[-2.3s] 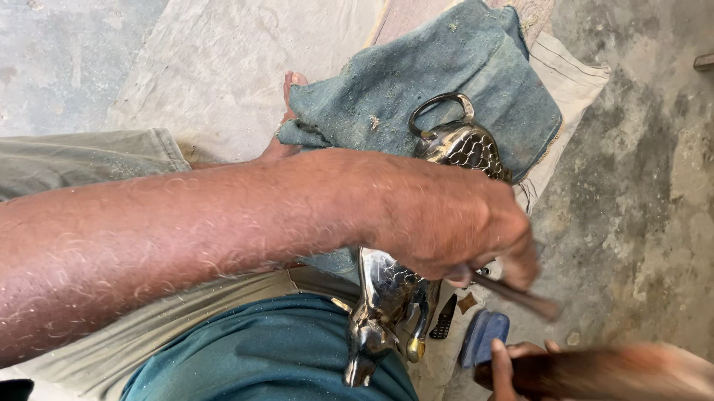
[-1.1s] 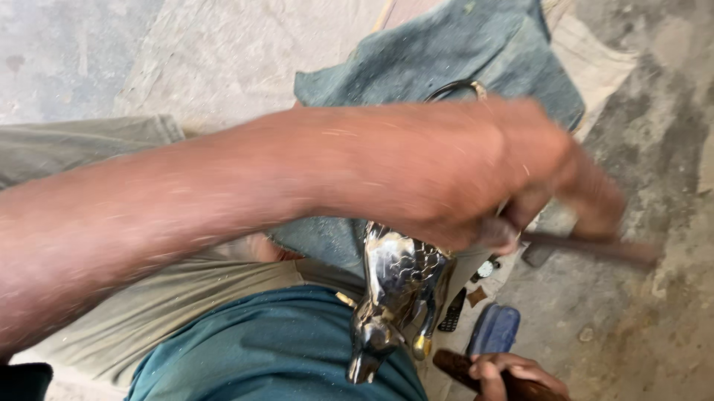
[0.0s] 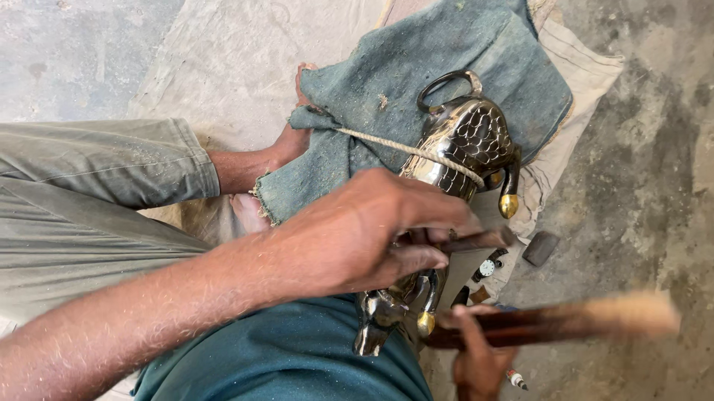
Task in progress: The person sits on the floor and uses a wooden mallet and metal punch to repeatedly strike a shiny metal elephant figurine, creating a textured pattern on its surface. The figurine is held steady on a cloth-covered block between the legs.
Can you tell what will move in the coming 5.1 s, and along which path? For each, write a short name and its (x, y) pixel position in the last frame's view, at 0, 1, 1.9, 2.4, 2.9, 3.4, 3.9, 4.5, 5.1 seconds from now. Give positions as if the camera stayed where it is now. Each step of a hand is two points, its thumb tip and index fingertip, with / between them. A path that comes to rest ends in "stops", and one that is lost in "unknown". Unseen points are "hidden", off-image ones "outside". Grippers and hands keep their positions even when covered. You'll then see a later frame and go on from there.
wooden mallet stick: (552, 323) (577, 269) (635, 225) (639, 298) (616, 321) (626, 349) (667, 341) (679, 369) (638, 373)
metal punch: (466, 242) (415, 143) (450, 178) (530, 207) (519, 247) (527, 249) (534, 254) (528, 244) (522, 270)
left hand: (447, 268)/(487, 227) (408, 185)/(424, 144) (442, 220)/(457, 180) (502, 232)/(548, 194) (488, 259)/(548, 250) (491, 263)/(555, 260) (487, 263)/(552, 257) (483, 260)/(551, 250) (485, 277)/(565, 282)
right hand: (464, 311)/(472, 310) (504, 298)/(518, 286) (519, 282)/(539, 261) (538, 330)/(555, 318) (511, 348)/(539, 334) (551, 371)/(585, 353) (581, 366)/(602, 342) (589, 355)/(615, 343) (595, 363)/(618, 356)

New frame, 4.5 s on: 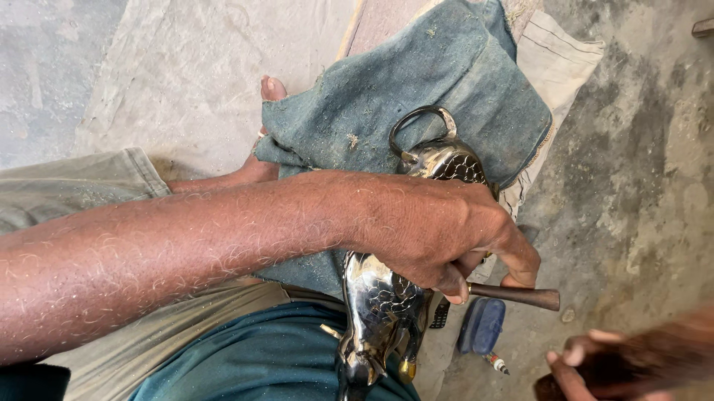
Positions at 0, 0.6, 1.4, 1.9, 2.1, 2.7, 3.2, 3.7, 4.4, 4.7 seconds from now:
wooden mallet stick: (641, 363) (605, 365) (646, 148) (582, 127) (589, 107) (616, 169) (637, 229) (625, 323) (544, 363) (630, 347)
metal punch: (502, 293) (496, 324) (433, 214) (437, 220) (440, 215) (462, 228) (488, 258) (503, 298) (485, 345) (456, 253)
left hand: (458, 310)/(524, 299) (461, 329)/(536, 338) (440, 258)/(427, 219) (440, 265)/(428, 222) (440, 263)/(435, 217) (450, 268)/(465, 220) (462, 288)/(508, 232) (475, 281)/(555, 286) (477, 314)/(505, 337) (459, 276)/(495, 239)
right hand: (562, 351)/(586, 340) (567, 357)/(588, 350) (613, 238)/(618, 227) (621, 215)/(610, 190) (608, 214)/(599, 183) (599, 262)/(599, 237) (571, 312)/(582, 277) (538, 337)/(558, 329) (534, 335)/(545, 345) (543, 330)/(575, 328)

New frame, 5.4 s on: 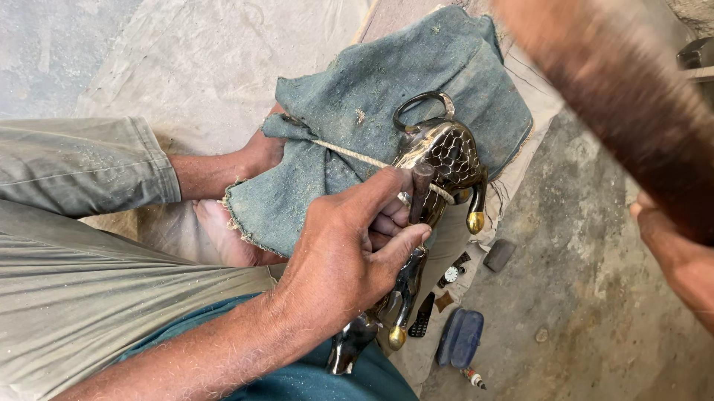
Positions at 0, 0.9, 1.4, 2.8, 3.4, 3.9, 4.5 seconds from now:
wooden mallet stick: (625, 100) (583, 172) (562, 207) (564, 240) (602, 331) (516, 322) (548, 381)
metal punch: (418, 197) (420, 214) (416, 225) (467, 240) (484, 266) (487, 299) (504, 277)
left hand: (426, 236)/(410, 195) (425, 252)/(409, 218) (427, 254)/(410, 224) (456, 266)/(478, 228) (442, 249)/(473, 253) (482, 276)/(463, 278) (470, 270)/(523, 279)
right hand: (629, 229)/(625, 207) (663, 213)/(650, 179) (689, 271)/(662, 230) (583, 300)/(599, 282) (529, 333)/(546, 318) (466, 329)/(484, 328) (475, 328)/(496, 334)

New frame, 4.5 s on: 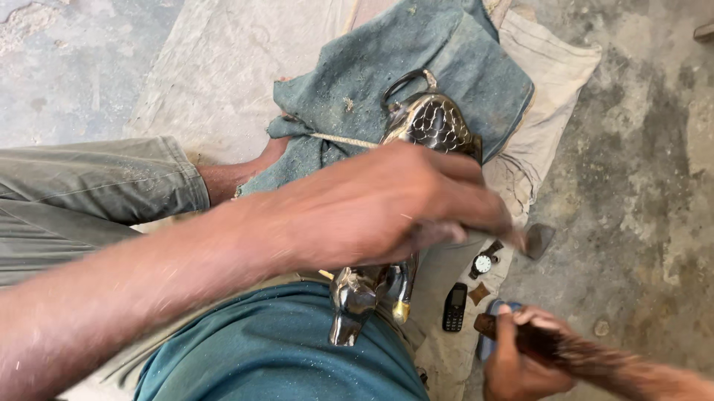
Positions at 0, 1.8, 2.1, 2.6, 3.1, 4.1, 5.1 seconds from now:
wooden mallet stick: (591, 362) (524, 156) (626, 94) (593, 85) (667, 322) (496, 154) hidden
metal punch: (491, 232) (383, 197) (388, 193) (380, 182) (400, 197) (417, 215) (456, 241)
left hand: (457, 228)/(511, 232) (416, 218)/(396, 198) (406, 223)/(388, 188) (395, 216)/(385, 200) (403, 233)/(403, 184) (414, 248)/(416, 211) (431, 261)/(471, 231)
right hand: (506, 311)/(528, 315) (584, 212)/(605, 191) (578, 216)/(598, 192) (529, 185)/(548, 158) (632, 279)/(671, 223) (550, 264)/(567, 241) (518, 284)/(537, 278)

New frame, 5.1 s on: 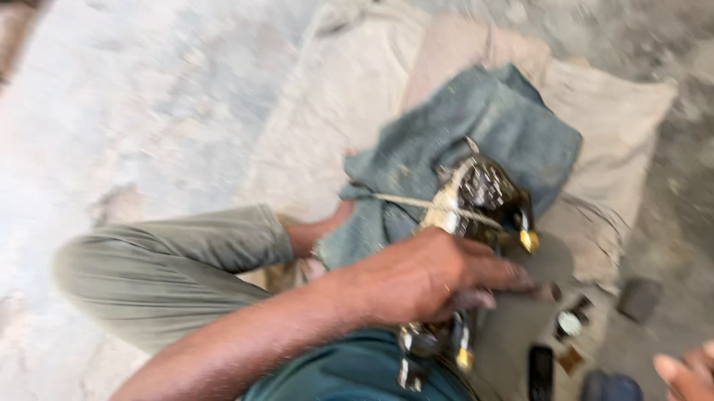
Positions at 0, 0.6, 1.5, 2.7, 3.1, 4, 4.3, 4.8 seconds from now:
wooden mallet stick: hidden (654, 380) outside (578, 178) (475, 165) outside outside outside
metal punch: (519, 291) (541, 325) (492, 255) (462, 264) (425, 285) (401, 284) (479, 269) (492, 280)
left hand: (495, 310)/(534, 280) (509, 298)/(561, 315) (482, 284)/(498, 244) (467, 294)/(461, 253) (460, 301)/(432, 287) (440, 295)/(426, 270) (480, 300)/(491, 257) (485, 304)/(503, 263)
right hand: (614, 343)/(636, 337) outside outside (713, 306)/(635, 227) (680, 287)/(606, 205) (690, 276)/(670, 206) (687, 330)/outside (686, 383)/outside

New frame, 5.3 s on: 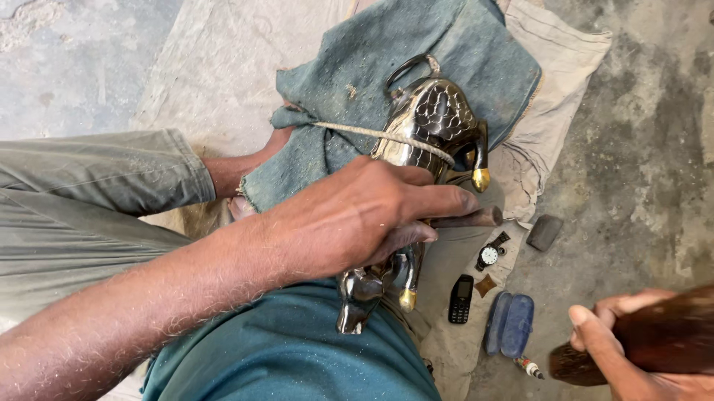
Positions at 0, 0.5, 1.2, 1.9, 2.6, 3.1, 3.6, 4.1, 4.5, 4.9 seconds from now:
wooden mallet stick: (653, 338) (644, 217) (584, 237) (610, 283) (605, 282) (572, 245) (600, 332) (578, 282) (637, 232) (668, 293)
metal punch: (457, 221) (459, 222) (443, 210) (456, 229) (456, 229) (444, 212) (459, 237) (458, 247) (430, 209) (427, 215)
left hand: (444, 240)/(482, 197) (424, 240)/(470, 206) (429, 235)/(454, 192) (400, 246)/(466, 213) (415, 246)/(468, 214) (412, 239)/(453, 192) (416, 234)/(474, 219) (426, 233)/(474, 234) (410, 236)/(438, 188) (418, 238)/(453, 192)
right hand: (571, 320)/(593, 315) (550, 279)/(568, 259) (542, 307)/(555, 278) (534, 291)/(552, 280) (531, 296)/(543, 282) (534, 305)/(547, 310) (534, 325)/(552, 311) (504, 329)/(518, 319) (566, 297)/(577, 282) (589, 315)/(614, 311)

